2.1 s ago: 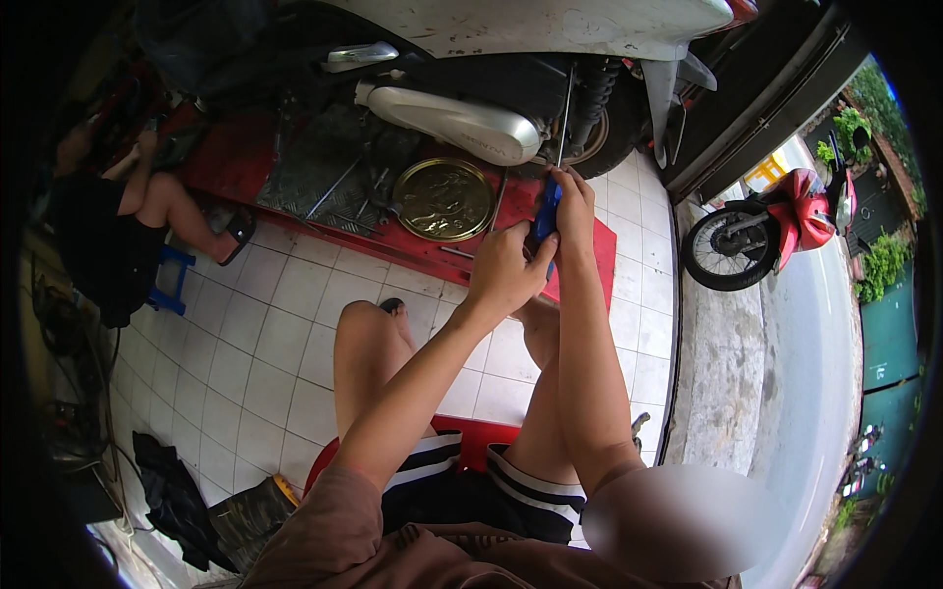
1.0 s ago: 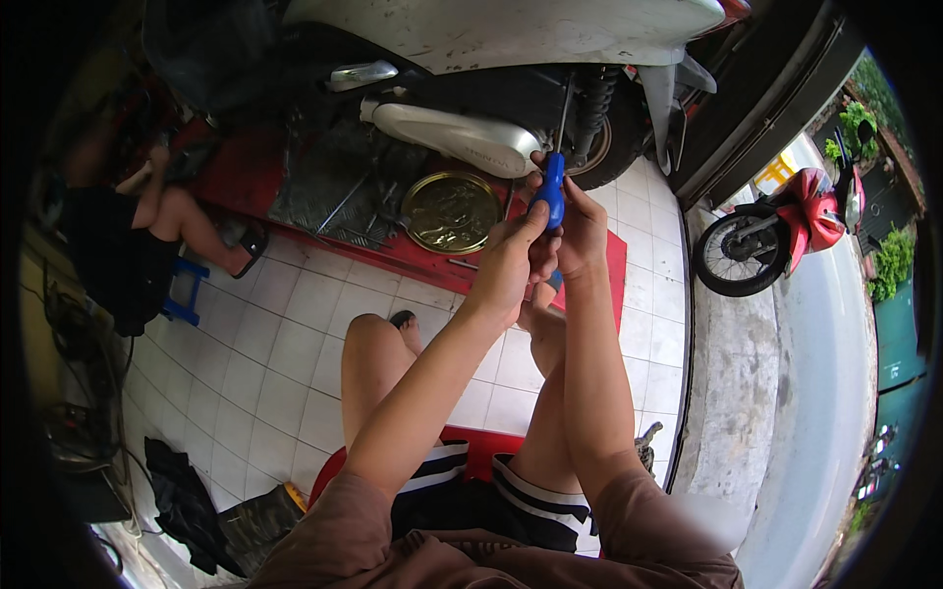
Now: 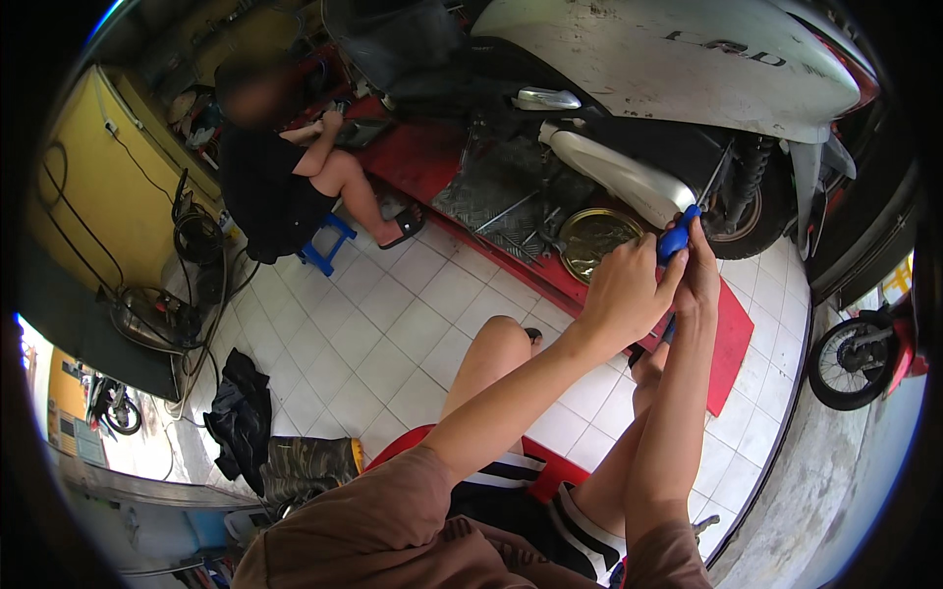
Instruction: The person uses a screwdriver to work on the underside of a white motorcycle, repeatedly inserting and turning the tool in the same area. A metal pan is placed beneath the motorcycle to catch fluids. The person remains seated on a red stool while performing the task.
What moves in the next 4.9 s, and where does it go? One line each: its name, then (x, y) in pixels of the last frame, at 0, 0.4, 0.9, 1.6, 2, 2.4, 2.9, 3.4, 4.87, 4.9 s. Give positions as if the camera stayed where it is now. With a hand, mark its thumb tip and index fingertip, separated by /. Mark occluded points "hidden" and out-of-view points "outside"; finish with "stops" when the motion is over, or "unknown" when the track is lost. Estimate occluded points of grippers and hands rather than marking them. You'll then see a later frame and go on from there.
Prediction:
left hand: (677, 241)/(661, 260) (659, 224)/(671, 257) (671, 235)/(698, 271) (683, 242)/(663, 267) (657, 250)/(660, 276) (665, 233)/(677, 280) (671, 237)/(682, 269) (688, 262)/(656, 275) (675, 239)/(677, 240) (672, 236)/(679, 240)

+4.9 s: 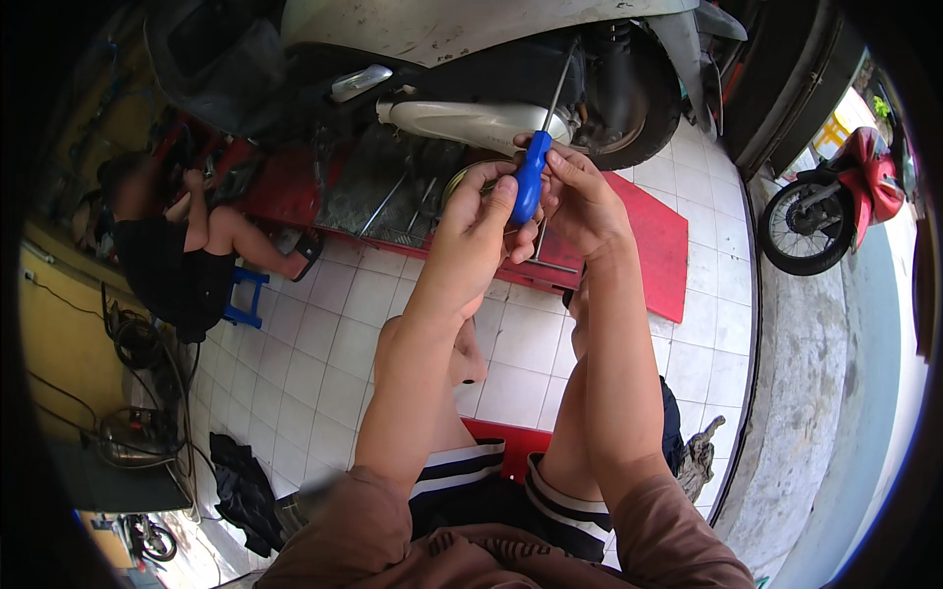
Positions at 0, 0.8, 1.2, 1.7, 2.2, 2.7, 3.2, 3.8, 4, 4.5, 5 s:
blue-handled screwdriver: (538, 149) (543, 148) (541, 146) (541, 145) (541, 151) (541, 156) (579, 173) (554, 262) (483, 260) hidden hidden
left hand: (515, 175)/(532, 175) (540, 178)/(553, 194) (543, 181)/(534, 177) (531, 171)/(530, 173) (558, 184)/(550, 182) (531, 157)/(559, 182) (558, 173)/(592, 196) (536, 278)/(526, 290) (478, 272)/(476, 284) (472, 270)/(477, 279) (483, 275)/(489, 278)
right hand: (555, 143)/(527, 142) (550, 141)/(547, 158) (552, 143)/(525, 135) (554, 143)/(536, 144) (550, 144)/(524, 131) (553, 148)/(537, 150) (575, 53)/(591, 39) (600, 169)/(603, 169) (552, 200)/(554, 201) (533, 229)/(535, 232) (541, 207)/(536, 210)

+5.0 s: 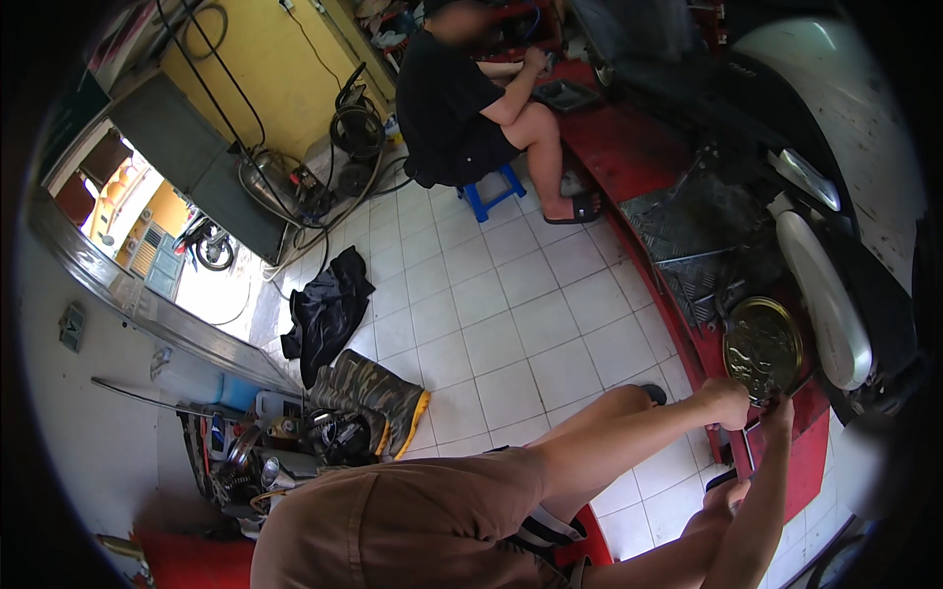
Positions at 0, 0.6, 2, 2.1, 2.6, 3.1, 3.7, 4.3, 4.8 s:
blue-handled screwdriver: hidden hidden hidden hidden (774, 466) (763, 471) (742, 455) (768, 450) (785, 439)
left hand: (722, 419)/(720, 424) (723, 423)/(723, 417) (755, 432)/(754, 422) (750, 438)/(751, 428) (748, 485)/(758, 472) (740, 452)/(739, 442) (736, 478)/(730, 479) (740, 488)/(747, 464) (748, 483)/(759, 448)
right hand: (780, 389)/(775, 386) (782, 394)/(778, 394) (781, 392)/(772, 397) (776, 395)/(763, 398) (773, 442)/(766, 446) (772, 449)/(758, 473) (754, 444)/(745, 443) (780, 436)/(775, 431) (796, 435)/(789, 427)

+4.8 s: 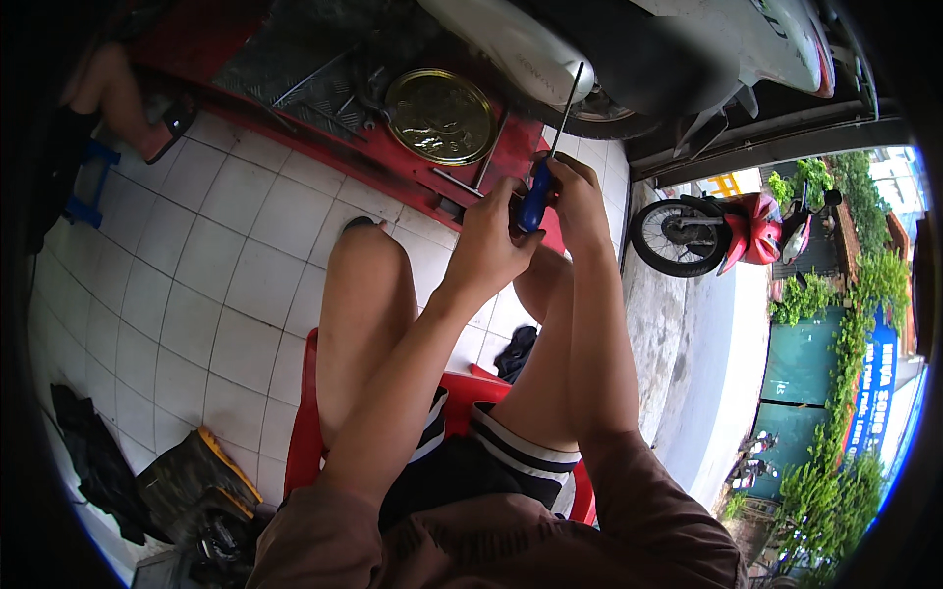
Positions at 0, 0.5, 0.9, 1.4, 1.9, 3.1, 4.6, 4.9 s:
blue-handled screwdriver: (544, 171) (544, 166) (544, 141) (533, 146) (534, 144) (521, 112) (533, 104) (514, 101)
left hand: (540, 230)/(525, 194) (545, 227)/(530, 192) (542, 201)/(528, 165) (524, 199)/(516, 164) (521, 199)/(518, 168) (519, 158)/(500, 141) (517, 125)/(513, 154) (487, 124)/(506, 153)
right hand: (551, 161)/(534, 159) (550, 154)/(533, 154) (549, 129)/(533, 131) (546, 129)/(528, 129) (548, 127)/(532, 128) (532, 106)/(517, 111) (519, 104)/(510, 114) (507, 109)/(494, 110)

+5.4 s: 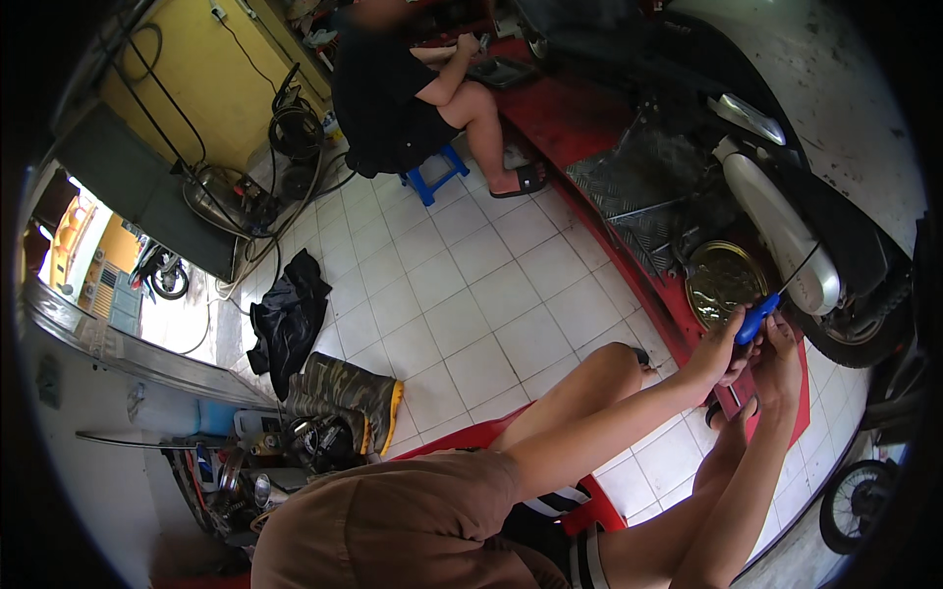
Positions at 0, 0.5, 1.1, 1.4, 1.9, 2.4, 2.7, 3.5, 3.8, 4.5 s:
left hand: (740, 306)/(752, 341) (747, 324)/(748, 346) (738, 312)/(736, 337) (741, 318)/(738, 312) (741, 335)/(733, 321) (735, 322)/(724, 344) (742, 334)/(734, 330) (749, 340)/(736, 354) (732, 320)/(729, 367) (737, 324)/(734, 330)

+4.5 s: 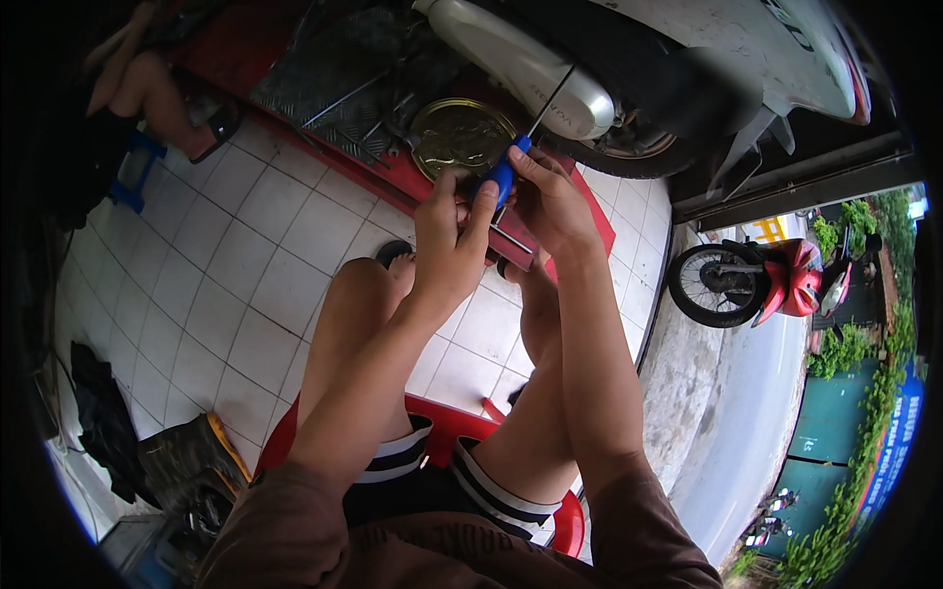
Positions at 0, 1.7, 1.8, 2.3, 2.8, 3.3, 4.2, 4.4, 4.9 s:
left hand: (489, 178)/(489, 185) (517, 190)/(499, 177) (517, 190)/(500, 178) (510, 194)/(492, 173) (511, 182)/(498, 192) (516, 187)/(501, 164) (523, 205)/(508, 173) (507, 185)/(505, 171) (520, 202)/(500, 169)
right hand: (513, 149)/(500, 144) (535, 131)/(525, 138) stops

